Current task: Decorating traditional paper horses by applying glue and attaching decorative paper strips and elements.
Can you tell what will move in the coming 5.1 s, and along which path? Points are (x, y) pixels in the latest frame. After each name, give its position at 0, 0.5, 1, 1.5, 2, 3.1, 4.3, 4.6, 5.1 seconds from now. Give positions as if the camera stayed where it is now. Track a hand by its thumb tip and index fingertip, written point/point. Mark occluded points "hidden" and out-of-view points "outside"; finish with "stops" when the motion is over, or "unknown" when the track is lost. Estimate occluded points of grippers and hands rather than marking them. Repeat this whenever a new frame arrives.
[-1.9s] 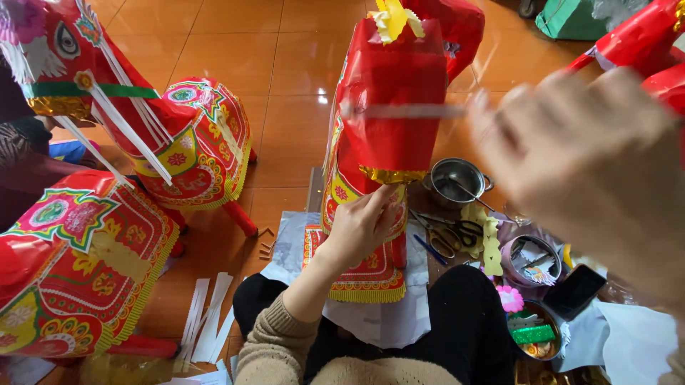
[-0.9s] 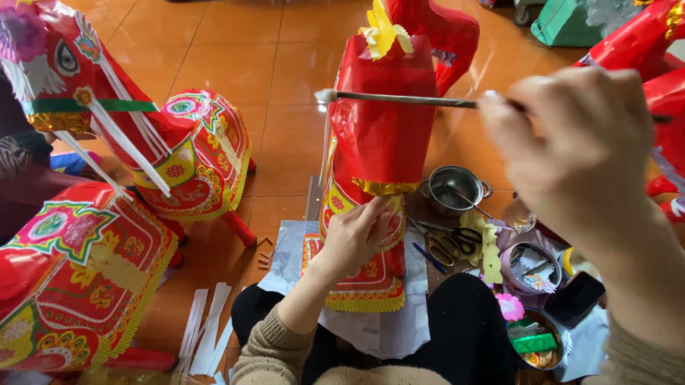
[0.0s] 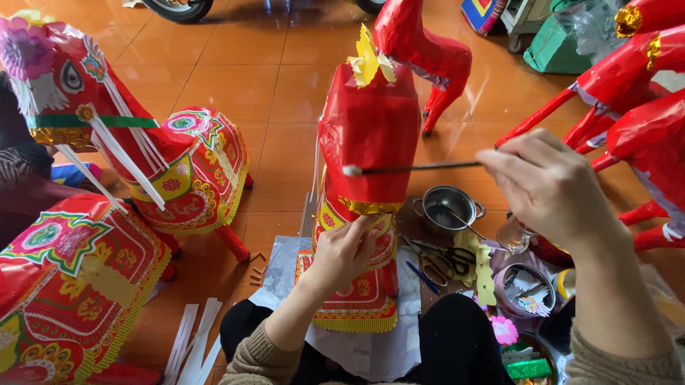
long thin glue brush: (449, 165) (440, 164) (471, 208) (461, 229) (461, 229) hidden hidden hidden hidden
red paper horse with yellow crest: (362, 190) (361, 188) (354, 192) (338, 190) (347, 196) (363, 199) stops
left hand: (370, 231)/(372, 222) (369, 231)/(375, 217) (374, 232)/(372, 231) (383, 228)/(367, 226) (379, 228)/(358, 207) outside outside outside outside
right hand: (493, 167)/(481, 160) (481, 176)/(463, 160) (480, 211)/(474, 205) (469, 272)/(481, 265) (465, 292)/(463, 287) (466, 290)/(461, 284) (465, 292)/(459, 287) (463, 292)/(458, 288) (458, 291)/(453, 286)

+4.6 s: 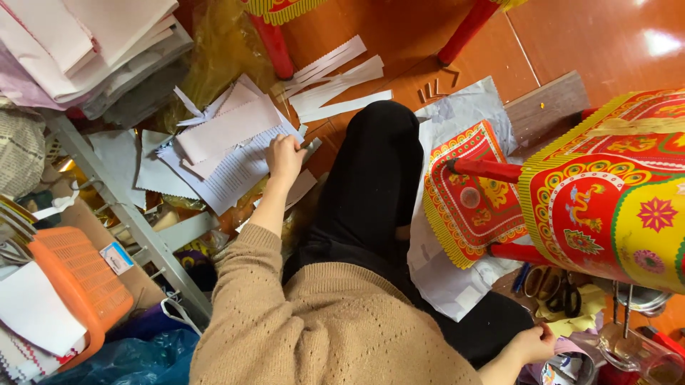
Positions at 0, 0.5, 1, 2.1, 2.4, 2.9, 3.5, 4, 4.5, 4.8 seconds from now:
red paper horse with yellow crest: (621, 198) (621, 198) (621, 198) (621, 198) (621, 198) (621, 198) (621, 198) (621, 198) outside outside
green paper strip with white back: hidden (286, 168) (278, 167) (505, 251) (607, 324) outside (567, 319) (572, 381) outside outside
left hand: (306, 152)/(297, 153) (301, 145)/(283, 153) (292, 134)/(275, 139) (512, 235)/(500, 223) (537, 272)/(521, 269) (586, 298)/(578, 295) (482, 208)/(482, 209) outside outside outside
right hand: (541, 328)/(542, 322) (539, 324)/(542, 317) (540, 326)/(541, 319) (482, 283)/(529, 250) outside outside outside (643, 367)/(618, 370) outside outside

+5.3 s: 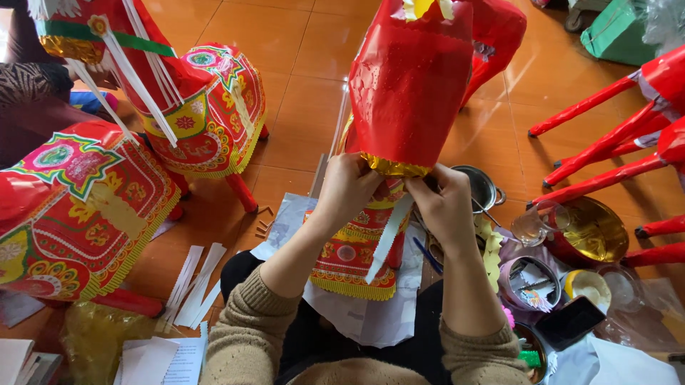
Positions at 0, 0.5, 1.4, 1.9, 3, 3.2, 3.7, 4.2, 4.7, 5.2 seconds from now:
long thin glue brush: hidden hidden hidden hidden (471, 190) (463, 194) (369, 260) (364, 270) (366, 272) (415, 264)
red paper horse with yellow crest: (383, 144) (376, 160) (374, 118) stops
green paper strip with white back: (386, 240) (415, 266) (369, 261) (368, 279) (373, 261) (369, 258) (369, 255) (366, 259) stops
left hand: (384, 176)/(375, 185) (333, 194)/(338, 192) (329, 211)/(325, 200) (381, 254)/(372, 229) (326, 264)/(325, 262) (322, 262)/(320, 261) (315, 254)/(311, 255) (310, 264)/(312, 258) (308, 264)/(310, 258) (305, 259)/(308, 255)
right hand: (404, 169)/(418, 198) (433, 209)/(427, 227) (375, 209)/(389, 196) (370, 232)/(371, 228) (475, 200)/(475, 201) (468, 214)/(467, 212) (384, 289)/(377, 276) (378, 303)/(374, 287) (377, 305)/(372, 290) (424, 294)/(419, 281)

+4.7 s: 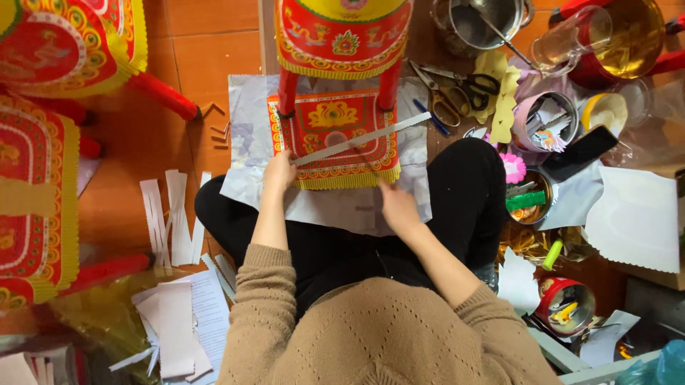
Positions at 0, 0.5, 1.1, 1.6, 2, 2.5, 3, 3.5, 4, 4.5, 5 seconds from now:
long thin glue brush: (372, 170) (428, 150) (438, 152) (480, 48) (431, 113) (379, 178) (392, 170) (497, 66) (509, 48) stops
green paper strip with white back: (360, 140) (357, 142) (355, 142) (363, 140) (373, 139) (352, 139) (353, 127) (372, 160) (399, 137) (371, 80) outside
left hand: (294, 165)/(293, 156) (290, 164)/(291, 157) (288, 166)/(289, 161) (305, 160)/(298, 153) (341, 156)/(342, 147) (333, 118)/(327, 93) (317, 105)/(317, 81) (364, 135)/(377, 115) (409, 152)/(421, 150) (124, 67)/(131, 43) outside
right hand: (388, 198)/(378, 182) (442, 178)/(433, 162) (448, 170)/(438, 156) (482, 81)/(483, 64) (433, 119)/(435, 105) (402, 207)/(391, 194) (414, 207)/(405, 190) (497, 102)/(497, 84) (381, 180)/(366, 120) (555, 87)/(566, 74) outside

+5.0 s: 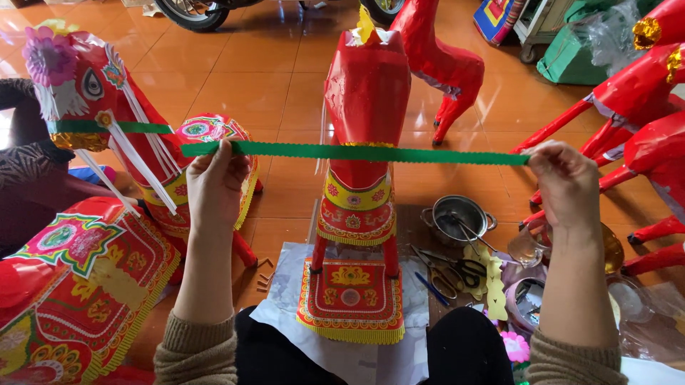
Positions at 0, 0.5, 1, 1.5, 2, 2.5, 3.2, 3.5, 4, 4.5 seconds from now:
green paper strip with white back: (359, 153) (374, 136) (373, 144) (358, 153) (360, 155) (362, 156) (363, 148) (364, 147) (368, 143) (368, 143)
left hand: (227, 144)/(233, 149) (242, 135)/(245, 139) (294, 139)/(294, 145) (329, 132)/(328, 136) (339, 127)/(337, 130) (336, 131)/(334, 133) (318, 147)/(324, 129) (317, 141)/(328, 129) (326, 156)/(327, 153) (325, 166)/(324, 160)
right hand: (532, 159)/(537, 153) (540, 129)/(543, 139) (466, 144)/(464, 146) (387, 135)/(385, 137) (381, 136)/(382, 137) (380, 136)/(380, 134) (394, 143)/(379, 133) (399, 144)/(374, 139) (438, 253)/(419, 257) (454, 295)/(443, 293)

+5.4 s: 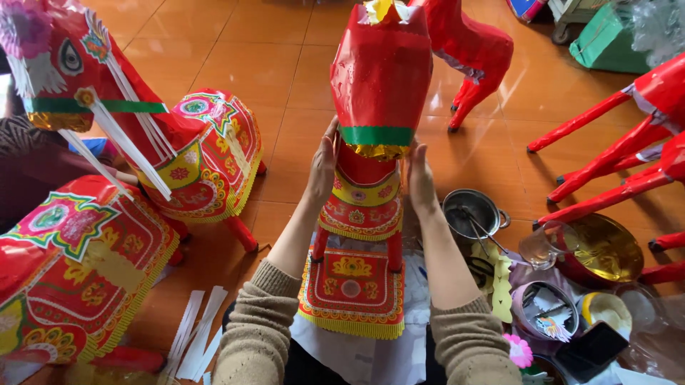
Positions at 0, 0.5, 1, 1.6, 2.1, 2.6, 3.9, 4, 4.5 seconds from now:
white paper strip: hidden hidden hidden (201, 313) (205, 316) (190, 288) (298, 289) (313, 283) (323, 290)
left hand: (331, 136)/(344, 115) (327, 128)/(348, 113) (243, 220)/(251, 213) (207, 320)/(211, 318) (214, 303)/(211, 300) (197, 286)/(190, 289) (312, 264)/(309, 248) (321, 266)/(322, 261) (334, 273)/(336, 261)
right hand: (420, 138)/(399, 115) (415, 147)/(389, 133) (440, 269)/(430, 263) (461, 307)/(447, 296) (454, 304)/(447, 295) (446, 300)/(441, 292) (454, 212)/(452, 210) stops

